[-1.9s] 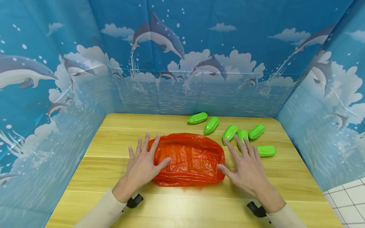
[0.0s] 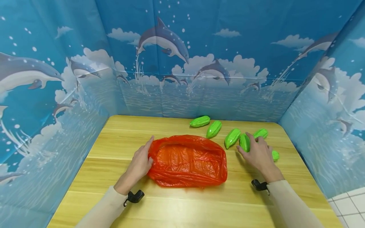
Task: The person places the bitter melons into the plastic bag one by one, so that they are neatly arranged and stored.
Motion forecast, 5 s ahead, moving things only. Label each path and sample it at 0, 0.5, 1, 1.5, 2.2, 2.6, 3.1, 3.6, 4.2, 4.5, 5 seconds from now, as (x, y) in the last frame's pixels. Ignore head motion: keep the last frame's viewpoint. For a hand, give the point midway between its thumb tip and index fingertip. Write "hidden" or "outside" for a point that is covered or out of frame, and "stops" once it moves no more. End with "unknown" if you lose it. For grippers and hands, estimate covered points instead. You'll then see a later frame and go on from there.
green bitter melon: (245, 142) (245, 142) (244, 142) (246, 141) (249, 139) (248, 137) (245, 136) (235, 136) (219, 136) (211, 138) (197, 142)
left hand: (157, 147) (163, 151) (163, 156) stops
right hand: (247, 140) (249, 140) (249, 140) (252, 139) (255, 136) (253, 135) (249, 132) (240, 131) (223, 130) (214, 131) (200, 135)

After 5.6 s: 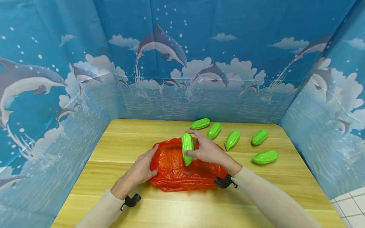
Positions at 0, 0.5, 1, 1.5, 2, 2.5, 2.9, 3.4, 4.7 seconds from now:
green bitter melon: (188, 149) (182, 152) (176, 157) (172, 159) (164, 161) stops
right hand: (190, 141) (185, 145) (179, 149) (175, 151) (174, 153) (174, 155) (176, 155) (182, 152) (208, 135)

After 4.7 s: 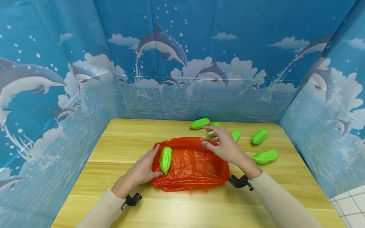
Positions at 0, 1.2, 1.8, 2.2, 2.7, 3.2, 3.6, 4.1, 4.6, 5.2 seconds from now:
right hand: (208, 135) (231, 129) (235, 131) stops

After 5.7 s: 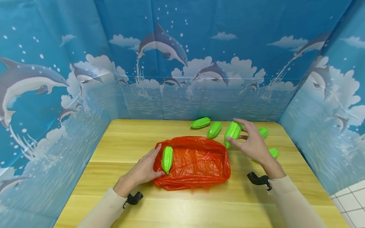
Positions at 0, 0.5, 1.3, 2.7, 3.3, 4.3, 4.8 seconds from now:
green bitter melon: (232, 134) (221, 136) (207, 140) (190, 148) (186, 153) (178, 158) (180, 158)
right hand: (236, 129) (224, 131) (210, 136) (193, 140) (189, 144) (184, 151) (186, 151)

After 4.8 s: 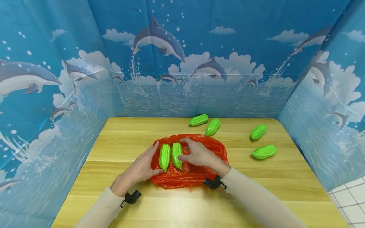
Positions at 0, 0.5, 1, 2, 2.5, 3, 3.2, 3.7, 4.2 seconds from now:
green bitter melon: (265, 152) (265, 152) (265, 152) (265, 152) (265, 152) (262, 153) (263, 154) (262, 156) (252, 151)
right hand: (184, 149) (196, 145) (220, 138) (267, 139) (274, 142) (274, 144) (273, 145) (270, 146) (261, 142)

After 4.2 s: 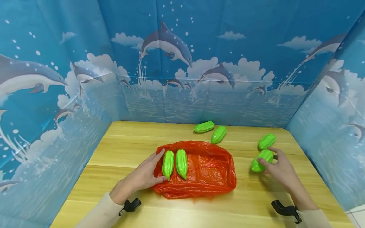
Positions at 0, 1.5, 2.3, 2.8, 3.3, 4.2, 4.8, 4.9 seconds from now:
green bitter melon: (262, 161) (251, 154) (244, 152) (241, 152) (234, 153) (215, 155) (207, 156) (205, 156)
right hand: (271, 151) (259, 145) (251, 143) (246, 143) (239, 143) (218, 145) (209, 146) (207, 146)

